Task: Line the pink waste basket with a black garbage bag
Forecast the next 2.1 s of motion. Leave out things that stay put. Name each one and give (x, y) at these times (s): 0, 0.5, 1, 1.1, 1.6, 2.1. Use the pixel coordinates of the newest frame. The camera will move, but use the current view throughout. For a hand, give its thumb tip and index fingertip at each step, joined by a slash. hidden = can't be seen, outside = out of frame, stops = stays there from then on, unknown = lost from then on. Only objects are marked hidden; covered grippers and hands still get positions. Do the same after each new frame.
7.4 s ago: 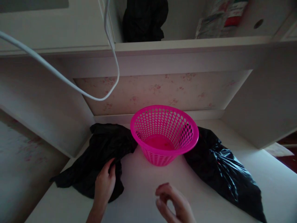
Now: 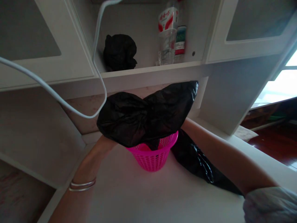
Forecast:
black garbage bag: (146, 118) (150, 133) (152, 140) stops
left hand: (130, 132)/(126, 124) (120, 132)/(121, 128) (123, 135)/(120, 127) (124, 136)/(121, 129) (123, 142)/(122, 136) (116, 130)/(119, 130)

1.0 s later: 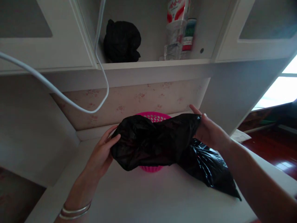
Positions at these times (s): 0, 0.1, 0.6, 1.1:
left hand: (122, 134)/(119, 125) (123, 135)/(120, 127) (121, 141)/(121, 135) (114, 128)/(117, 128)
right hand: (196, 114)/(189, 104) (189, 125)/(190, 108) (189, 149)/(188, 131) (192, 124)/(188, 122)

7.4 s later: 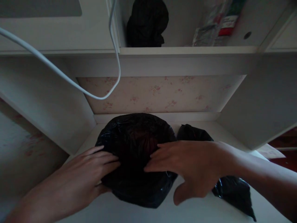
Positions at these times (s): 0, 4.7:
right hand: (177, 206)/(145, 172) (170, 195)/(159, 177)

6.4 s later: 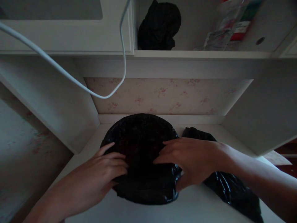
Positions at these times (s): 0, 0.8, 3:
left hand: (115, 173)/(131, 180) (127, 198)/(139, 183) (137, 216)/(149, 185)
right hand: (177, 194)/(159, 172) (171, 183)/(163, 174) (170, 190)/(166, 178)

